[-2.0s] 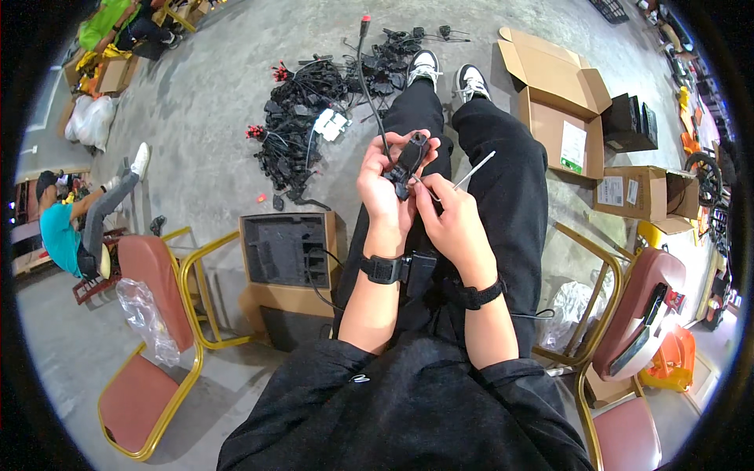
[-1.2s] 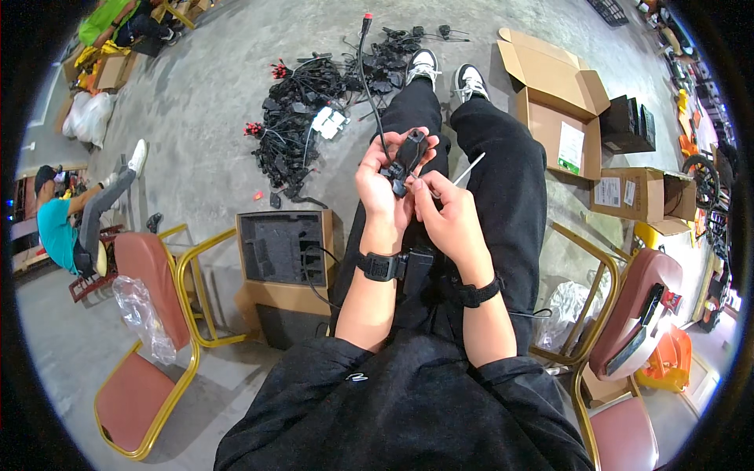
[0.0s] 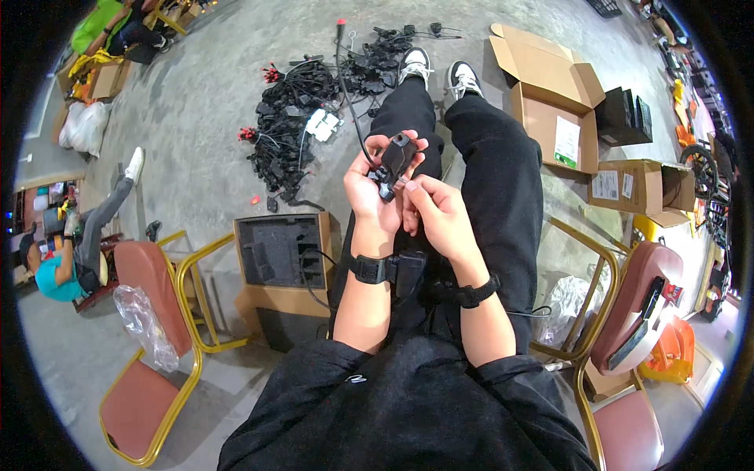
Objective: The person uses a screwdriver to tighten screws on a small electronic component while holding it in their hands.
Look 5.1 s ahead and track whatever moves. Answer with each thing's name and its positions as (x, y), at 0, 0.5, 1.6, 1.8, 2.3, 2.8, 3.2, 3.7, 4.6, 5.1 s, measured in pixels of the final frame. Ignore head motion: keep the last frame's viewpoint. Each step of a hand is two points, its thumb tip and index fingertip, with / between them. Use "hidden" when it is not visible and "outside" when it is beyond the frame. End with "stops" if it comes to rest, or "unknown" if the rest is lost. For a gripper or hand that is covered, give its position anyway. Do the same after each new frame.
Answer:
right hand: (406, 186)/(400, 201) (400, 192)/(401, 192) (405, 184)/(400, 198) (408, 183)/(400, 199) (401, 192)/(403, 190) (403, 188)/(403, 194) (403, 185)/(398, 197) (400, 189)/(397, 193) (400, 191)/(402, 186) (402, 187)/(398, 191)

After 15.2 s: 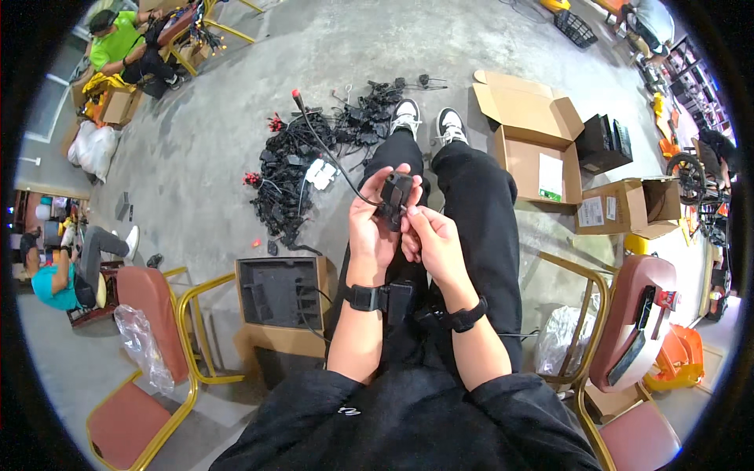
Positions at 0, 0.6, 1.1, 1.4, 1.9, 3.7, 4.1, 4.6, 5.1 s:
black electronic component with red-tipped cable: (396, 199) (402, 208) (413, 211) (415, 226) (390, 219) (373, 229) (379, 223) (379, 224) (385, 227)
thin silver hex key screwdriver: hidden (470, 205) (471, 210) (477, 222) (463, 216) (456, 207) (452, 211) (450, 213) (460, 224)
left hand: (375, 188)/(389, 167) (348, 179)/(405, 177) (343, 208)/(424, 192) (405, 214)/(421, 219) (360, 198)/(402, 214) (346, 219)/(354, 211) (366, 204)/(369, 199) (366, 207)/(386, 207) (378, 213)/(394, 217)
right hand: (410, 207)/(403, 230) (418, 224)/(415, 236) (431, 224)/(424, 245) (426, 248)/(429, 257) (413, 243)/(418, 247) (411, 232)/(415, 232) (405, 237)/(414, 236) (403, 237)/(410, 234) (402, 240)/(412, 243)

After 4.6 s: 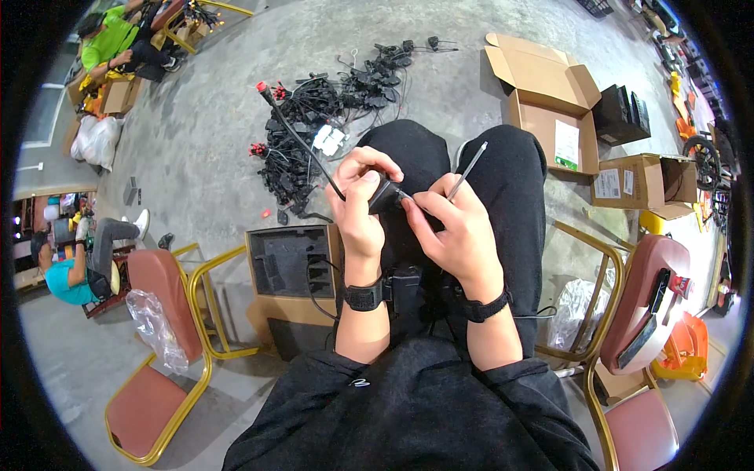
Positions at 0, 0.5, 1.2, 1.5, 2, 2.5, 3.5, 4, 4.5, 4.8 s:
thin silver hex key screwdriver: (461, 181) (471, 194) (471, 195) (471, 200) (464, 192) (464, 186) (465, 194) (470, 187) (467, 199) (469, 200)
left hand: (370, 176)/(391, 176) (382, 182)/(400, 186) (380, 178)/(398, 184) (381, 179)/(400, 186) (373, 179)/(394, 184) (379, 180)/(398, 187) (364, 182)/(368, 168) (367, 178)/(373, 171) stops
right hand: (410, 207)/(418, 204) (410, 210)/(421, 213) (409, 208)/(420, 213) (408, 209)/(421, 214) (407, 210)/(410, 222) (412, 204)/(416, 221) (402, 210)/(411, 215) stops

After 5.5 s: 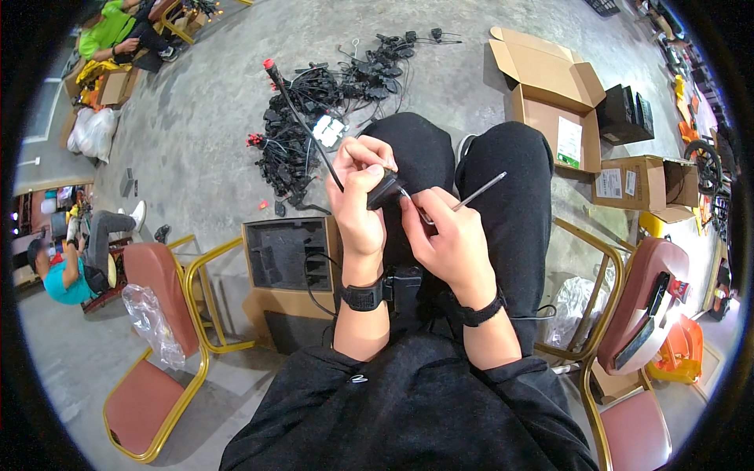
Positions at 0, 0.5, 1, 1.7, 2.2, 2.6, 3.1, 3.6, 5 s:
thin silver hex key screwdriver: (471, 198) (470, 190) (472, 194) (473, 192) (467, 183) (473, 193) (468, 185) (474, 197) (472, 198)

